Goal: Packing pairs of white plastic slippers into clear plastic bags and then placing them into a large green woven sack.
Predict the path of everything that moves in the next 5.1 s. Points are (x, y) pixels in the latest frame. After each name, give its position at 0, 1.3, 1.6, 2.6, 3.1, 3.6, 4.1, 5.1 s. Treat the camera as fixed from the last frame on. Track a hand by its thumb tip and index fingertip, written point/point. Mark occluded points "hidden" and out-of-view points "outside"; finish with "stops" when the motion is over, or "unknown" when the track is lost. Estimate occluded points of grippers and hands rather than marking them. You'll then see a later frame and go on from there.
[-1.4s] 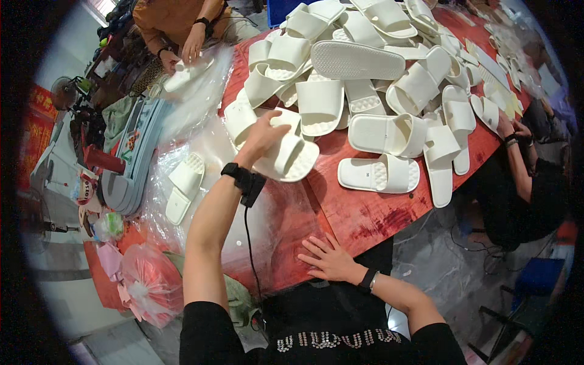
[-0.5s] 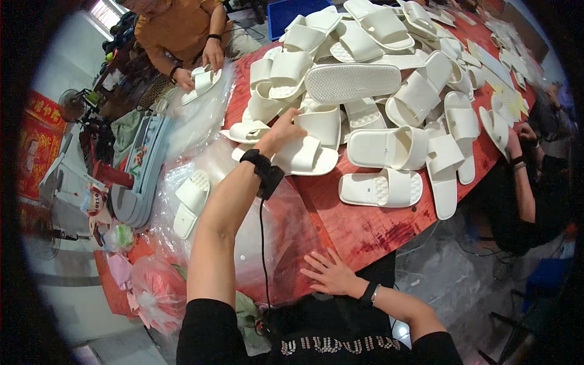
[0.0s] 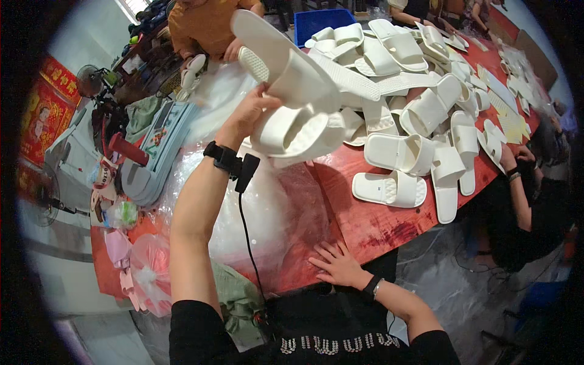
white plastic slipper: (294, 135) (281, 199) (322, 191) (331, 191) (200, 162) (198, 240) (192, 231) (247, 275)
white plastic slipper: (287, 69) (324, 218) (332, 235) (338, 227) (235, 197) (233, 242) (227, 241) (284, 291)
clear plastic bag: (294, 237) (294, 237) (294, 237) (294, 237) (294, 237) (296, 246) (292, 247) (288, 250)
left hand: (285, 102)/(283, 89) (319, 212)/(321, 189) (300, 204)/(299, 185) (326, 208)/(330, 201) (214, 185)/(212, 173) (218, 235)/(210, 230) (205, 232)/(204, 227) (273, 272)/(273, 263)
right hand: (319, 276)/(312, 258) (368, 198)/(343, 188) (378, 220)/(363, 214) (400, 205)/(416, 194) (362, 226)/(361, 211) (338, 268)/(324, 260) (333, 260)/(326, 255) (314, 290)/(284, 280)

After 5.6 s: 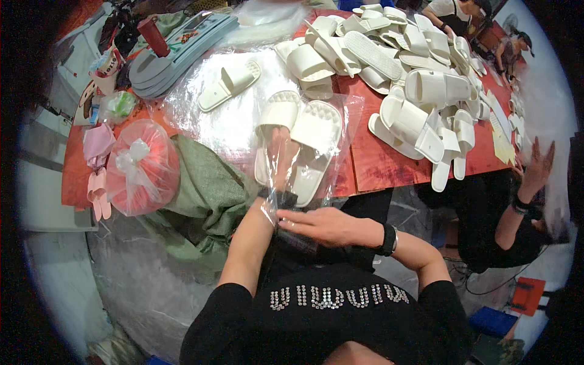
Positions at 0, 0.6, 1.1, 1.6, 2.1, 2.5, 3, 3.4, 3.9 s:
white plastic slipper: (276, 126) (291, 141) stops
clear plastic bag: (306, 160) (300, 160) (301, 154) (312, 171) stops
bundle of clear plastic bags: (550, 119) (550, 119) (550, 119) (424, 79) (422, 91) (421, 88) (410, 102) (384, 59) (337, 110)
left hand: (293, 146)/(283, 132) (317, 176)/(317, 158) (314, 200)/(312, 173) (395, 92)/(381, 42) (372, 105)/(361, 79) (374, 95)/(353, 78) (371, 96)/(366, 94) (335, 72)/(340, 75) (311, 128)/(320, 124)
right hand: (312, 232)/(284, 223) (325, 221)/(307, 212) (411, 189)/(409, 182) (404, 114)/(438, 119) (419, 114)/(428, 125) (411, 112)/(424, 111) (400, 122)/(415, 119) (375, 102)/(385, 80) (381, 127)/(360, 123)

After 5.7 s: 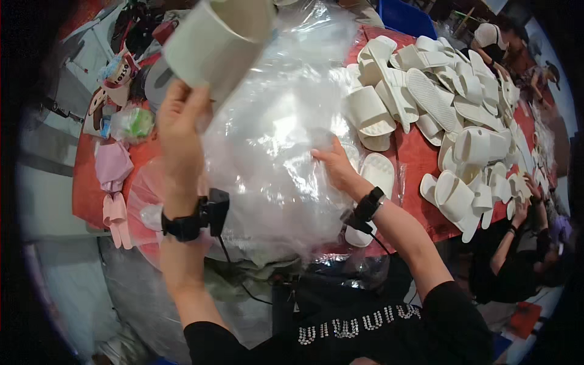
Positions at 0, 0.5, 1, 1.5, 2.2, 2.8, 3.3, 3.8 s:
white plastic slipper: (338, 194) (338, 194) (338, 194) (338, 194) (338, 194) (338, 194) (346, 227) (325, 283)
white plastic slipper: (372, 187) (372, 187) (372, 187) (372, 187) (372, 187) (372, 187) (377, 221) (371, 242)
white plastic slipper: (219, 46) (266, 120) (255, 117) stops
clear plastic bag: (356, 233) (356, 233) (356, 233) (369, 228) (362, 218) (369, 214) (370, 241) (348, 316)
left hand: (203, 87)/(209, 78) (275, 128)/(270, 131) (311, 186)/(309, 158) (304, 208)/(329, 200) (305, 265)/(319, 255) (322, 222)/(318, 213) (348, 246)/(363, 235) (290, 282)/(298, 277)
right hand: (312, 154)/(318, 130) (360, 191)/(364, 171) (372, 216)/(380, 193) (384, 237)/(389, 220) (389, 244)/(383, 243) (389, 228)/(391, 223) (392, 241)/(380, 241) (396, 264)/(370, 265)

